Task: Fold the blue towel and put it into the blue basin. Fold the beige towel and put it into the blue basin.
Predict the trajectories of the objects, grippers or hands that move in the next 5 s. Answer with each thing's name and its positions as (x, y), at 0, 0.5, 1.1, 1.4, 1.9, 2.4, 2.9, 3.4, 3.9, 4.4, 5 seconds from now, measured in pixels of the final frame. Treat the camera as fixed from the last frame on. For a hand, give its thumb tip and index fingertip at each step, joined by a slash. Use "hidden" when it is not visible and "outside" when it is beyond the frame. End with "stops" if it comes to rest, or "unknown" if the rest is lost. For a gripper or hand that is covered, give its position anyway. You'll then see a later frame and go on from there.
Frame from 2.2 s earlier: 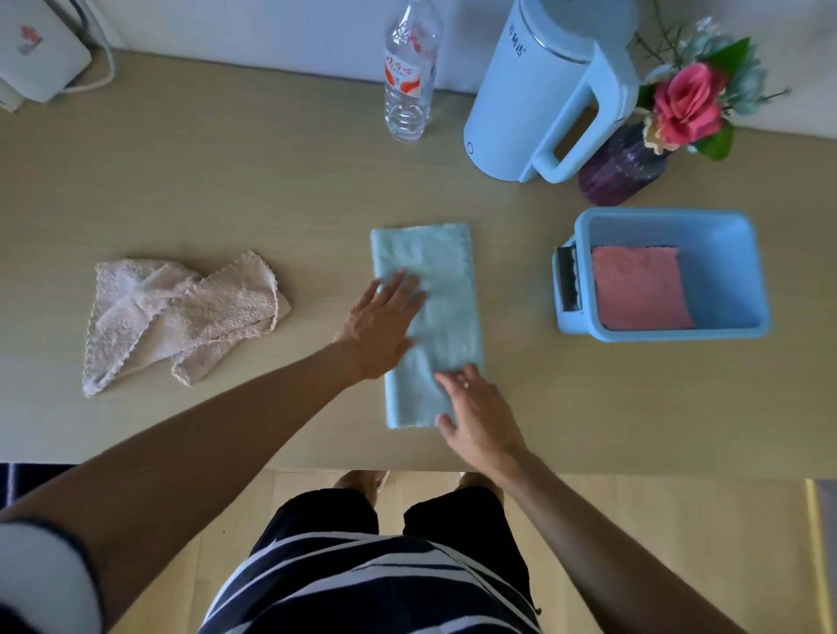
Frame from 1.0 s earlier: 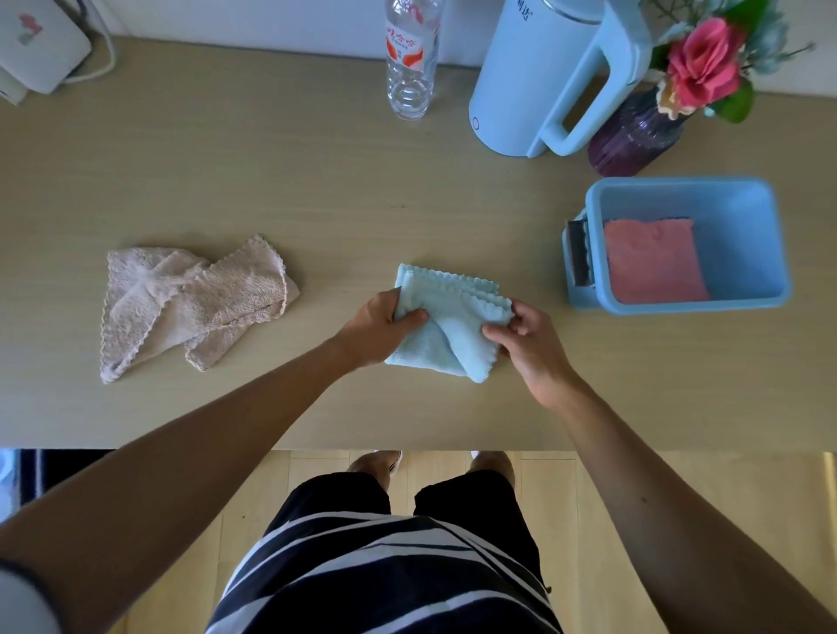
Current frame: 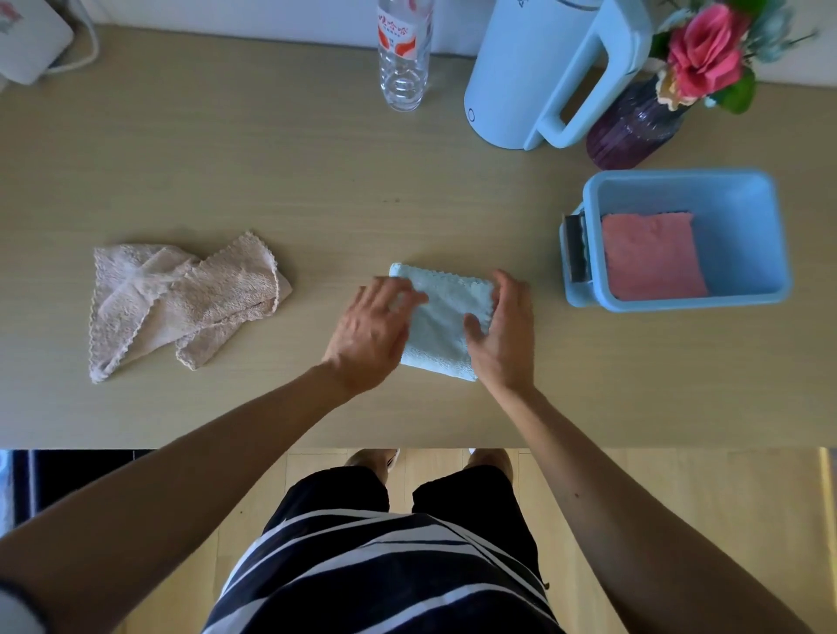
light blue towel: (441, 320) (436, 318) (446, 320) (575, 248) (752, 218) (676, 245) (668, 253) (660, 252) stops
beige towel: (184, 299) (184, 299) (184, 299) (184, 299) (184, 299) (184, 299) (184, 299) (184, 299) (184, 299) (184, 299) (356, 283)
left hand: (402, 315)/(419, 291) (417, 346)/(430, 299) (439, 327)/(429, 315) (567, 259)/(571, 212) (703, 225)/(720, 167) (653, 280)/(644, 220) (650, 287)/(639, 235) (712, 264)/(691, 202) (469, 294)/(442, 259) (292, 349)/(272, 304) (305, 269)/(300, 224)
right hand: (468, 316)/(489, 278) (443, 349)/(450, 330) (462, 348)/(482, 309) (573, 287)/(668, 209) (775, 237)/(788, 200) (721, 255)/(694, 226) (709, 254)/(691, 230) (700, 238)/(709, 197) (492, 264)/(517, 211) (333, 312)/(354, 259) (323, 309)/(351, 201)

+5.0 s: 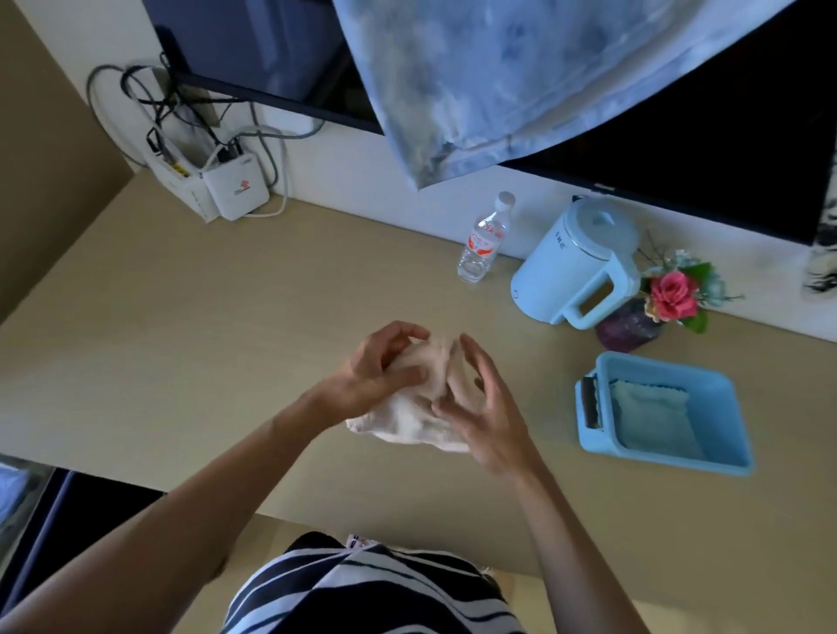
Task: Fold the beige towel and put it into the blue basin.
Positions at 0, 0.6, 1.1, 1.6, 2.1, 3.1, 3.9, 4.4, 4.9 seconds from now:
beige towel: (418, 395) (467, 363) (482, 338) (455, 370) (432, 416) (434, 411) (435, 413) (446, 417) (448, 415)
left hand: (424, 375)/(425, 347) (430, 326)/(425, 324) (405, 264)/(410, 261) (381, 351)/(379, 346) (372, 400)/(373, 399) (425, 424)/(427, 384) (391, 440)/(424, 437) (428, 434)/(414, 442) (434, 421)/(429, 389)
right hand: (431, 403)/(460, 339) (524, 357)/(533, 355) (584, 313)/(592, 309) (548, 433)/(556, 423) (508, 449)/(511, 448) (465, 428)/(472, 398) (455, 467)/(448, 458) (464, 425)/(463, 432) (481, 406)/(487, 424)

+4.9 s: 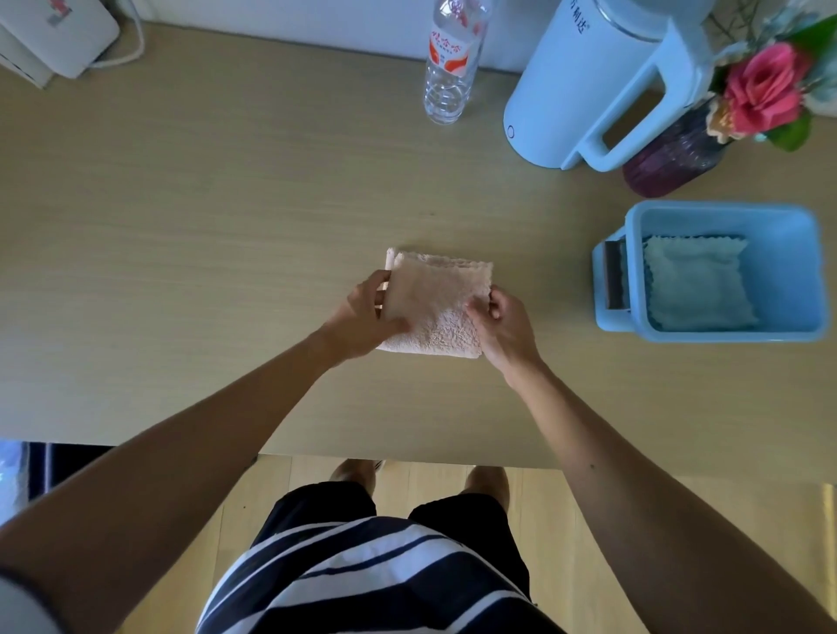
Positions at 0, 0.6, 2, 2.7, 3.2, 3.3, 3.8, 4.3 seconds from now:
beige towel: (437, 305) (433, 303) (435, 320) (777, 251) (760, 266) (742, 272) (716, 281) (692, 285)
left hand: (411, 325)/(402, 286) (390, 317)/(372, 256) (433, 309)/(421, 296) (777, 253)/(732, 204) (736, 284)/(727, 228) (723, 300)/(712, 239) (696, 302)/(688, 253) (676, 314)/(676, 258)
right hand: (469, 298)/(478, 320) (471, 290)/(478, 300) (459, 349)/(513, 298) (821, 258)/outside (796, 292)/(780, 242) (784, 290)/(756, 247) (771, 290)/(757, 254) (729, 284)/(714, 254)

